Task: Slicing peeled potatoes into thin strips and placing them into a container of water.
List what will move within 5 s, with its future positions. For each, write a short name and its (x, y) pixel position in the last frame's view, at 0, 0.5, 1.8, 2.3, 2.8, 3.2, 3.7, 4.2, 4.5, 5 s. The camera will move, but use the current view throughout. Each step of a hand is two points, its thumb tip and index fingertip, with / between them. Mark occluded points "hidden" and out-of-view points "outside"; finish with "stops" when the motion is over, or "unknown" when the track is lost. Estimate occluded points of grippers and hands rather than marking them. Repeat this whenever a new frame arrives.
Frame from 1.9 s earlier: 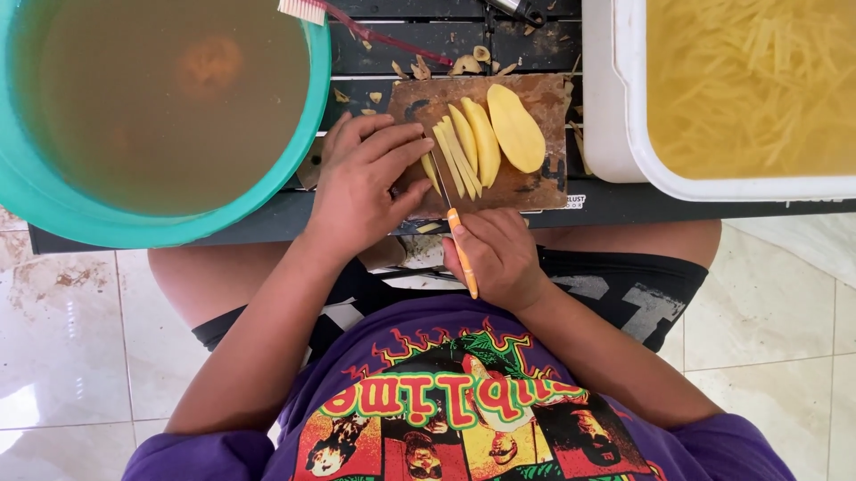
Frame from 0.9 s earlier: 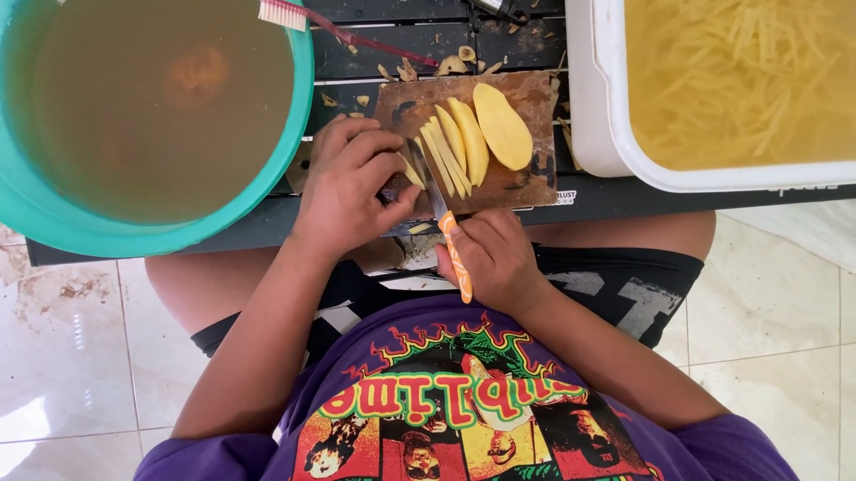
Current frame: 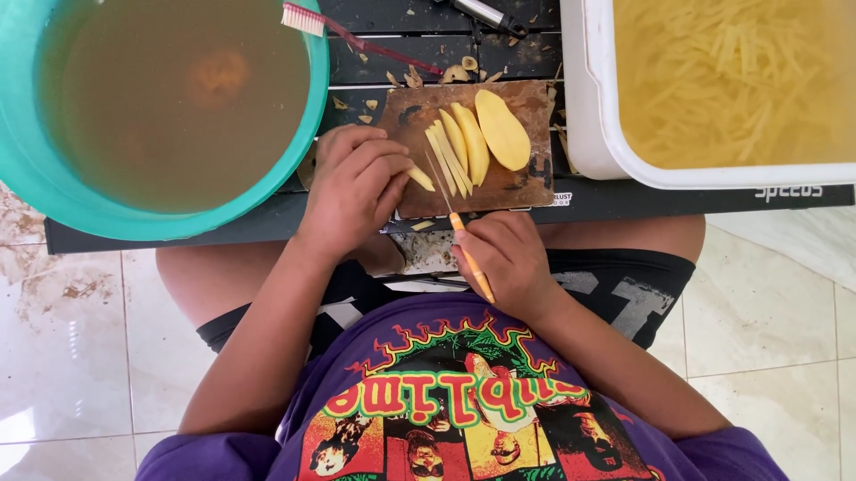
orange-handled paring knife: (457, 224) (476, 218) (447, 216) (447, 216) (448, 216) (446, 223) (446, 227) (499, 208) (503, 207) (520, 196)
bunch of thin potato strips: (448, 159) (448, 159) (448, 159) (448, 159) (448, 159) (448, 159) (448, 159) (446, 158) (441, 164) (432, 170)
left hand: (409, 169)/(413, 163) (404, 166)/(408, 172) (408, 174)/(412, 145) (402, 172)/(417, 148) (416, 174)/(420, 154) (398, 170)/(396, 155) (418, 168)/(428, 167) (411, 173)/(413, 168) (415, 175)/(422, 163) (408, 183)/(410, 165)
right hand: (455, 251)/(451, 234) (473, 247)/(477, 225) (447, 244)/(440, 229) (449, 243)/(443, 230) (444, 242)/(450, 225) (452, 247)/(441, 238) (456, 251)/(441, 248) (504, 235)/(510, 208) (516, 230)/(523, 205) (533, 209)/(534, 193)

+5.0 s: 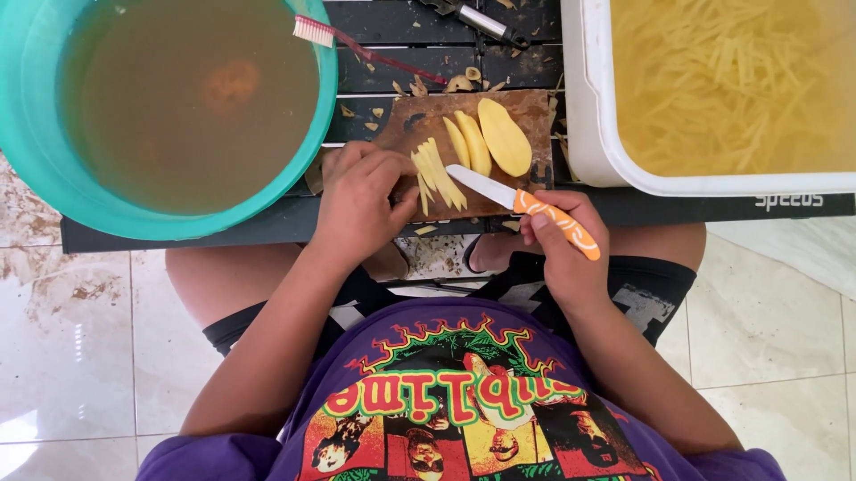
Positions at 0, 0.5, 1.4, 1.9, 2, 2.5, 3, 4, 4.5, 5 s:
orange-handled paring knife: (522, 202) (516, 200) (504, 207) (497, 205) (499, 205) (756, 118) outside (646, 185) (594, 218) (562, 215)
bunch of thin potato strips: (436, 176) (437, 182) (440, 177) (439, 178) (440, 179) (680, 40) hidden hidden hidden hidden
peeled potato slice: (456, 143) (456, 143) (456, 143) (456, 143) (456, 143) (456, 143) (456, 143) (455, 167) (436, 190) (437, 168)
left hand: (413, 188)/(415, 171) (428, 181)/(419, 169) (437, 181)/(434, 174) (413, 166)/(418, 151) (405, 160)/(411, 145) (402, 164)/(404, 149) (414, 167)/(414, 153) (446, 171)/(454, 154) (432, 196)/(431, 195) (449, 195)/(431, 150)
right hand: (535, 215)/(535, 199) (531, 207)/(531, 188) (516, 232)/(524, 199) (510, 221)/(514, 197) (515, 223)/(518, 199) (767, 164)/(791, 131) outside (628, 268)/(665, 217) (625, 257)/(644, 220) (568, 251)/(585, 215)

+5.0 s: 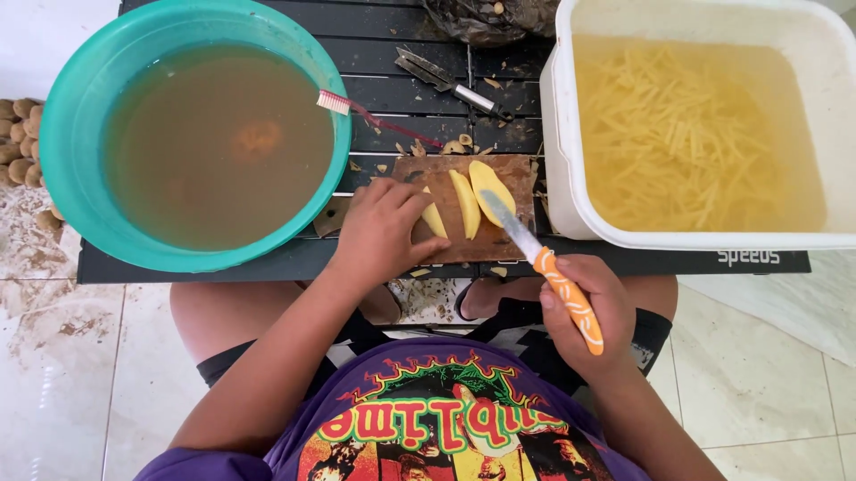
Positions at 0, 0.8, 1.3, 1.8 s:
orange-handled paring knife: (542, 259) (471, 216) (480, 214) (497, 241)
right hand: (548, 291)/(561, 260) (463, 240)/(473, 213) (480, 237)/(491, 211) (500, 264)/(510, 245)

